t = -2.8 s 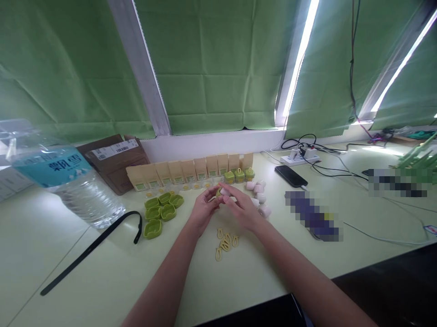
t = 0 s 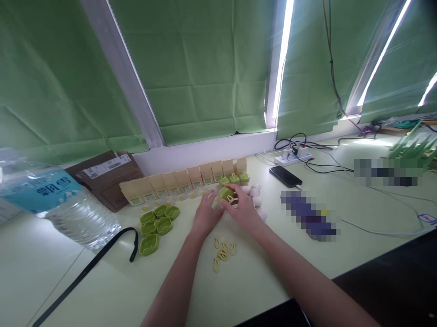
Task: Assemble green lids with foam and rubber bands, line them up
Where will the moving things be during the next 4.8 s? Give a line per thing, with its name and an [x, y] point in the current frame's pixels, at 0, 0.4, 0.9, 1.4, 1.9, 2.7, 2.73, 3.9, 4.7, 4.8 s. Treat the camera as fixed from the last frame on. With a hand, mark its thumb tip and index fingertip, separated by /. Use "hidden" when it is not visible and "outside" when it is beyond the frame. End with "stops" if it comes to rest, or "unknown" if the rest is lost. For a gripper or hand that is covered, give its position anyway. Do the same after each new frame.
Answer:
green lid with yellow loop: [226, 193] [224, 197] [235, 185] [229, 193] [224, 197] [224, 198] [223, 198] [224, 197] [212, 190] [210, 192]
small clear plastic cup: hidden [215, 205] [221, 204] [222, 203] [219, 203] [215, 199] [214, 199] [218, 201] [212, 197] [211, 198]
right hand: [223, 201]/[224, 186] [221, 202]/[222, 190] [237, 185]/[237, 177] [229, 191]/[227, 184] [226, 194]/[223, 188] [226, 194]/[223, 189] [225, 195]/[223, 190] [225, 196]/[228, 192] [227, 198]/[225, 191] [228, 199]/[225, 191]

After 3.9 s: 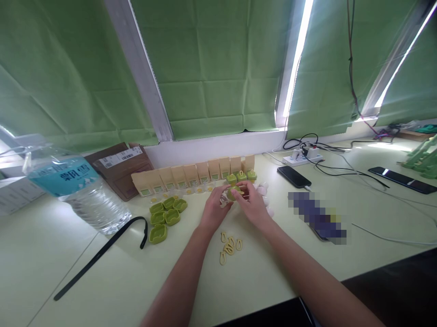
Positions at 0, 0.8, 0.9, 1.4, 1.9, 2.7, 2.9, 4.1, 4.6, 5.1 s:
green lid with yellow loop: [233, 193] [221, 185] [219, 186] [221, 187] [226, 193] [226, 192] [221, 193] [220, 182] stops
small clear plastic cup: [226, 196] [220, 192] [219, 193] [220, 193] [226, 199] [225, 198] [221, 198] [220, 188] stops
left hand: [230, 202]/[231, 187] [228, 195]/[217, 183] [227, 194]/[217, 184] [228, 194]/[219, 183] [229, 195]/[229, 196] [231, 196]/[225, 189] [227, 198]/[223, 191] [225, 208]/[232, 199] [228, 210]/[233, 198] [228, 208]/[232, 203]
right hand: [233, 191]/[236, 187] [236, 194]/[233, 187] [236, 194]/[233, 187] [234, 200]/[231, 187] [227, 202]/[230, 190] [232, 202]/[229, 189] [230, 202]/[226, 200] [228, 209]/[222, 211] [227, 210]/[222, 212] [223, 233]/[225, 233]

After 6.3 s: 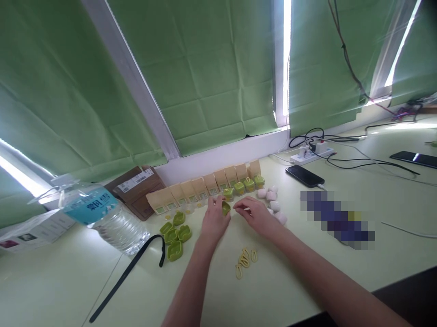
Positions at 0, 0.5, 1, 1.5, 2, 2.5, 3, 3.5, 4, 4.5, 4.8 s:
green square lid: [225, 208] [231, 210] [233, 210] [234, 210] [235, 210] [236, 213] [235, 213] [233, 208] [234, 210] stops
left hand: [226, 213]/[225, 201] [236, 214]/[226, 196] [237, 216]/[235, 203] [238, 218]/[237, 203] [238, 219]/[238, 204] [239, 220]/[240, 205] [241, 220]/[240, 205] [240, 218]/[238, 202] [239, 217]/[237, 202] [240, 219]/[240, 203] [241, 219]/[241, 203]

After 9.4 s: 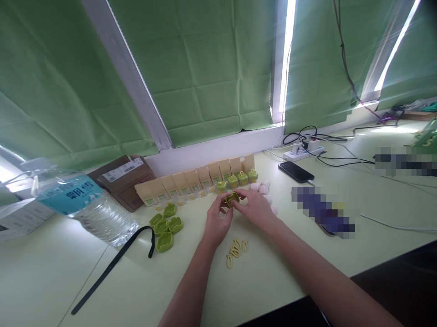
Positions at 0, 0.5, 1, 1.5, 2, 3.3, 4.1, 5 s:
right hand: [232, 200]/[232, 192] [232, 203]/[230, 197] [232, 204]/[230, 199] stops

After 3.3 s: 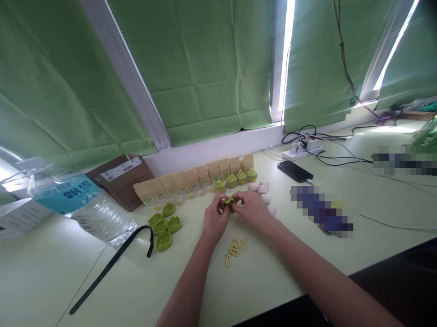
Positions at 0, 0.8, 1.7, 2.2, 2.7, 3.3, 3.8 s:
green square lid: [228, 202] [229, 202] [227, 200] [219, 200] [220, 201] [219, 200] [223, 200]
yellow rubber band: [228, 201] [228, 201] [226, 199] [214, 199] [214, 199] [213, 200] hidden
pale pink foam cylinder: hidden hidden hidden hidden hidden [251, 212] [236, 203]
left hand: [228, 206]/[229, 199] [229, 205]/[230, 200] [228, 204]/[228, 198] [218, 201]/[217, 197] [219, 202]/[218, 197] [218, 202]/[217, 195] [223, 203]/[222, 194]
right hand: [233, 203]/[231, 201] [233, 203]/[232, 202] [231, 202]/[230, 200] [248, 195]/[246, 197] [245, 191]/[243, 196] [244, 217]/[250, 212] [233, 207]/[231, 201]

